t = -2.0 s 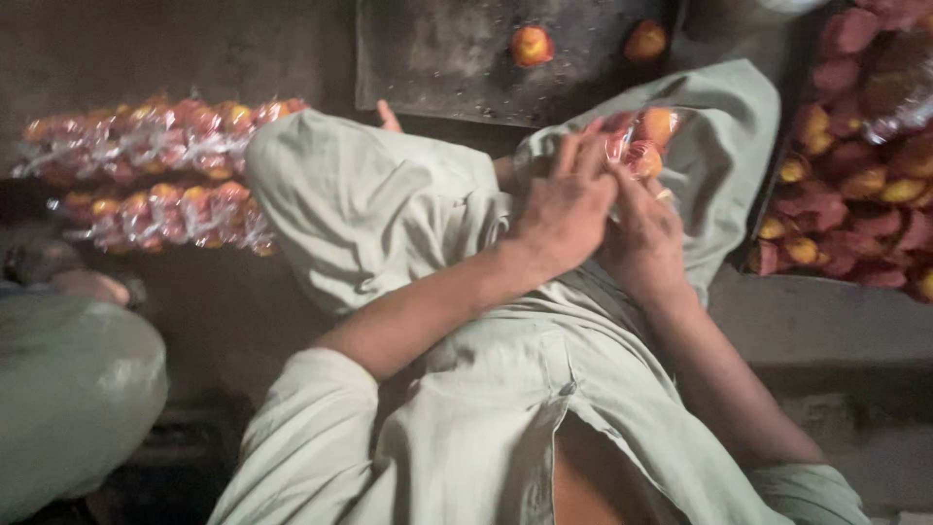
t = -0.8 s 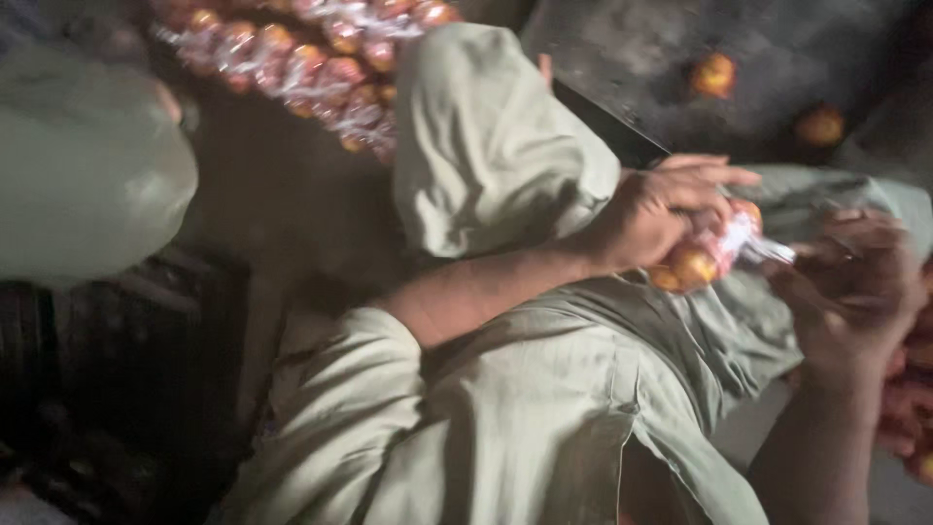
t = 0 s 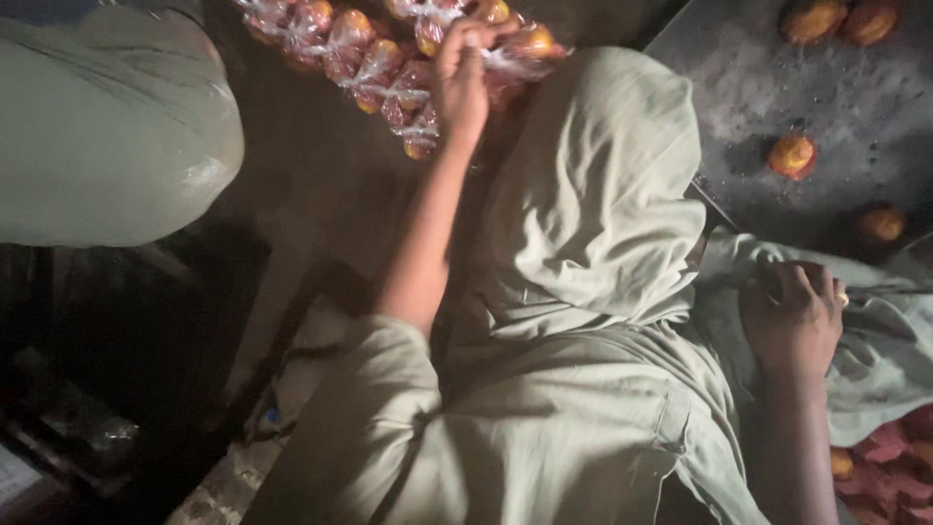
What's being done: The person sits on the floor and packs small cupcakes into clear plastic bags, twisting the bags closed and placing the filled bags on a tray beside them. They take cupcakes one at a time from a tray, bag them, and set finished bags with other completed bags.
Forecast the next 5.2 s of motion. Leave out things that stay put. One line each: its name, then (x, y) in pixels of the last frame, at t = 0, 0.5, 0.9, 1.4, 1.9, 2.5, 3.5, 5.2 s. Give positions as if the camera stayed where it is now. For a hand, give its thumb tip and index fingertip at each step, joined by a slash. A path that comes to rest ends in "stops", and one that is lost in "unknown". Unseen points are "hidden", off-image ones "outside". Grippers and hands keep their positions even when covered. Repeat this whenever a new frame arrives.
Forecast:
clear plastic bag of cupcakes: (518, 51) (532, 36) stops
clear plastic bag of cupcakes: hidden hidden hidden hidden (823, 286) (829, 252) (779, 200) (871, 113)
left hand: (469, 27)/(490, 35) (447, 194)/(448, 193) (454, 100)/(450, 88) (708, 212)/(725, 206) (735, 296)/(834, 279) (741, 234)/(741, 216) (754, 128)/(758, 124) (832, 164)/(847, 132)
right hand: (759, 285)/(767, 283) (772, 267)/(785, 264) outside outside (761, 292)/(768, 264) outside/(931, 292) (830, 264)/(853, 261) (843, 209)/(888, 173)

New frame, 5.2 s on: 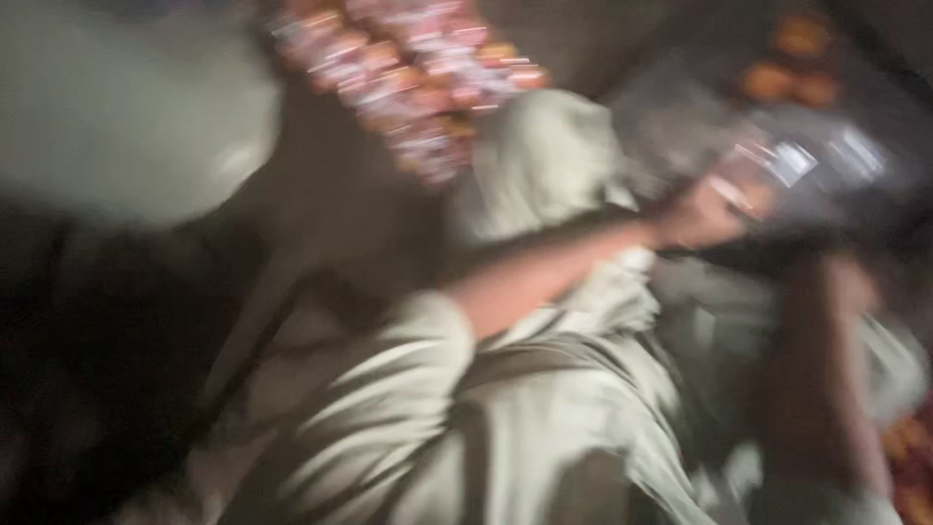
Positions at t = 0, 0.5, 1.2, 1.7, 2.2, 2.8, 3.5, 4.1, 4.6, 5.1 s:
clear plastic bag of cupcakes: (802, 160) (817, 142) (838, 117) (768, 148) (804, 192) (714, 289) (760, 187) (748, 63) (722, 38) (724, 39)
cupcake in red liner: hidden (748, 203) (824, 201) (739, 227) (806, 281) (770, 245) (730, 206) (719, 94) (689, 68) (695, 66)
cupcake in red liner: hidden hidden (887, 201) (807, 239) (864, 298) hidden hidden hidden hidden hidden
cupcake in red liner: (768, 82) (774, 127) (782, 188) (704, 210) (760, 263) hidden hidden hidden hidden hidden
right hand: (802, 259)/(840, 229) (755, 209)/(787, 188) (863, 202)/(887, 201) (783, 254)/(829, 237) (786, 295)/(890, 293) (726, 273)/(725, 251) (878, 229)/(877, 211) (836, 147)/(846, 124) unknown

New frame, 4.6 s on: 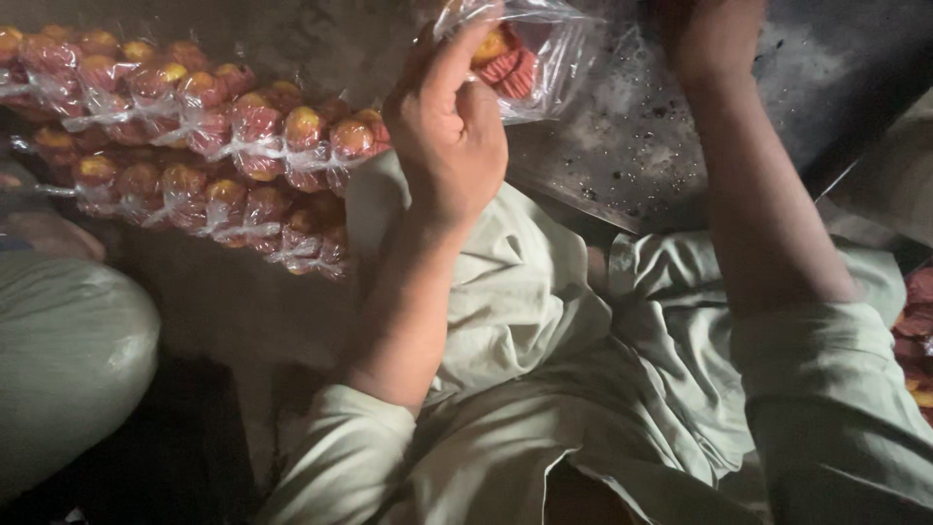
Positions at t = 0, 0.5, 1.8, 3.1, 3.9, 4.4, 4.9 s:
clear plastic bag of cupcakes: (522, 58) (526, 58) (617, 112) (734, 327) (761, 384) (604, 364) (728, 307)
cupcake in red liner: (510, 73) (514, 67) (599, 135) hidden hidden hidden hidden
left hand: (459, 78)/(488, 11) (462, 72)/(485, 8) (570, 109)/(623, 58) (811, 471)/(824, 478) (748, 357)/(767, 357) (581, 367)/(569, 363) (689, 353)/(702, 337)

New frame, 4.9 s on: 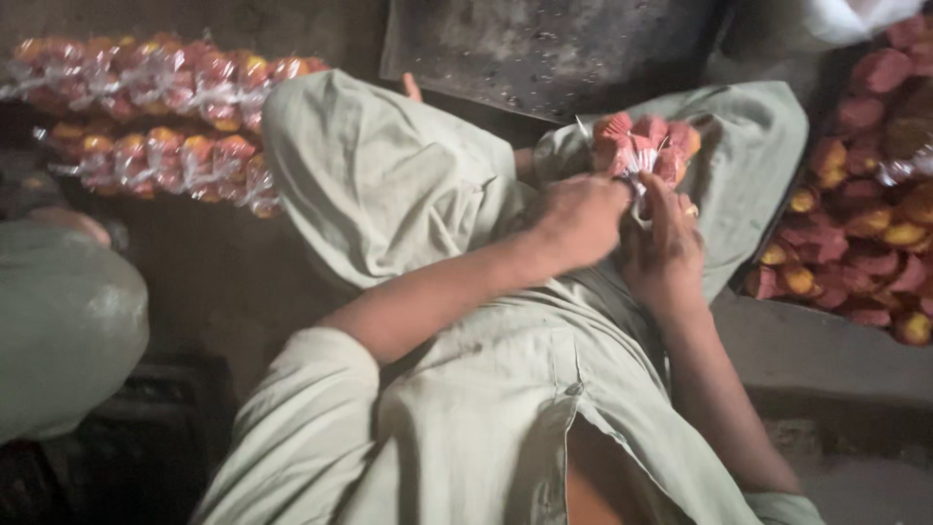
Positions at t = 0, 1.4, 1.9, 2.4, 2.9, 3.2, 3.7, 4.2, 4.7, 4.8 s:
clear plastic bag of cupcakes: (641, 150) (489, 202) hidden hidden hidden hidden hidden (271, 267) stops
metal tray full of cupcakes: (867, 190) (867, 190) (867, 190) (900, 227) (927, 211) (857, 224) (857, 230) (914, 254) outside (897, 171)
knotted plastic bag with brown contents: (910, 146) (910, 146) (910, 146) (910, 146) (910, 146) (839, 172) (828, 74) (839, 87) stops
left hand: (625, 213)/(638, 200) (387, 211)/(407, 194) (253, 256)/(248, 257) outside (865, 162)/(894, 93) (830, 197)/(899, 164) (846, 140)/(844, 58) (850, 178)/(830, 181) (815, 211)/(835, 182) (724, 176)/(739, 132)
right hand: (630, 228)/(647, 181) (612, 163)/(619, 138) (624, 190)/(623, 171) (808, 312)/(798, 302) (793, 294)/(779, 279) (732, 315)/(734, 305) (736, 313)/(742, 304) (781, 361)/(790, 345) (888, 437)/(872, 401) (867, 387)/(879, 354)

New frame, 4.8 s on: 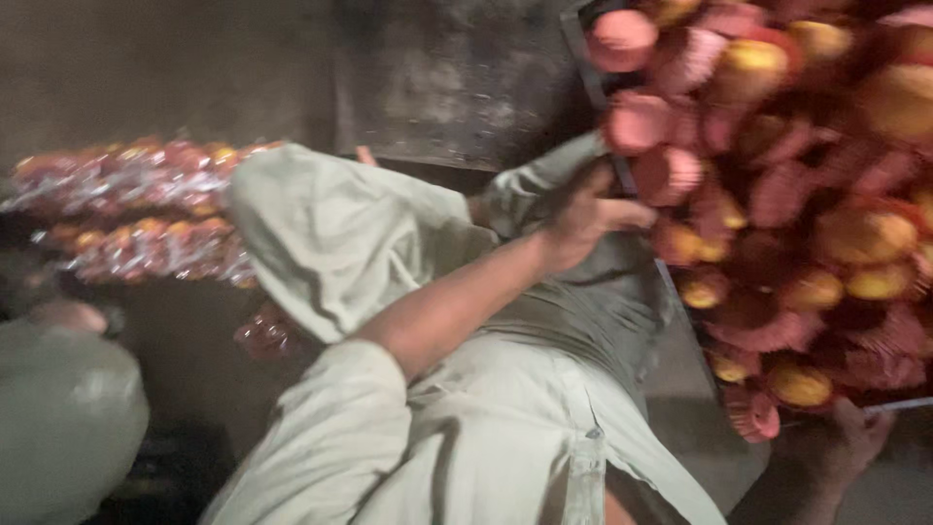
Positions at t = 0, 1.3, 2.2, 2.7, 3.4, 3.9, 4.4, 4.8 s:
metal tray full of cupcakes: (787, 197) (432, 31) (486, 46) (487, 48) (496, 37) (497, 48) (494, 49) (485, 53)
left hand: (646, 215)/(654, 175) (421, 114)/(413, 104) (482, 138)/(476, 130) (478, 180)/(471, 167) (478, 178)/(472, 157) (508, 177)/(507, 166) (500, 177)/(496, 158) (475, 184)/(470, 158)
right hand: (820, 390)/(826, 357) (513, 120)/(518, 102) (494, 176)/(510, 177) (576, 126)/(588, 115) (573, 114)/(592, 91) (561, 126)/(589, 96) (565, 96)/(617, 71) (508, 136)/(511, 103)

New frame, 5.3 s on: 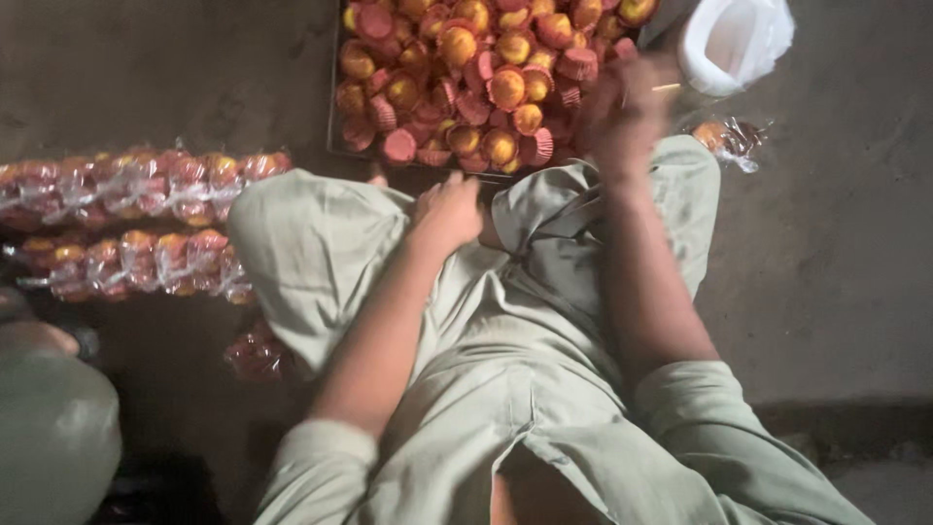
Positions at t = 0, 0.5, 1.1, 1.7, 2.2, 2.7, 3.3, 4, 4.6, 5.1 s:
clear plastic bag: hidden hidden (509, 171) (492, 145) (536, 186) (438, 12) outside (501, 10) (446, 136) (514, 217)
handful of cupcakes in red liners: hidden hidden hidden hidden hidden hidden (469, 10) (517, 84) (578, 149) (524, 212)
left hand: (475, 208)/(472, 193) (496, 213)/(495, 206) (456, 193)/(450, 196) (471, 156)/(458, 158) (518, 203)/(515, 195) (432, 46)/(407, 13) (430, 9)/outside (497, 101)/(500, 68) (438, 147)/(439, 144) (506, 164)/(532, 132)
right hand: (606, 80)/(612, 71) (731, 27)/(739, 59) (559, 148)/(556, 147) (543, 179)/(542, 172) (547, 158)/(551, 134) (545, 107)/(527, 55) (471, 27)/outside (530, 93)/(550, 64) (549, 179)/(605, 130) (512, 183)/(498, 154)

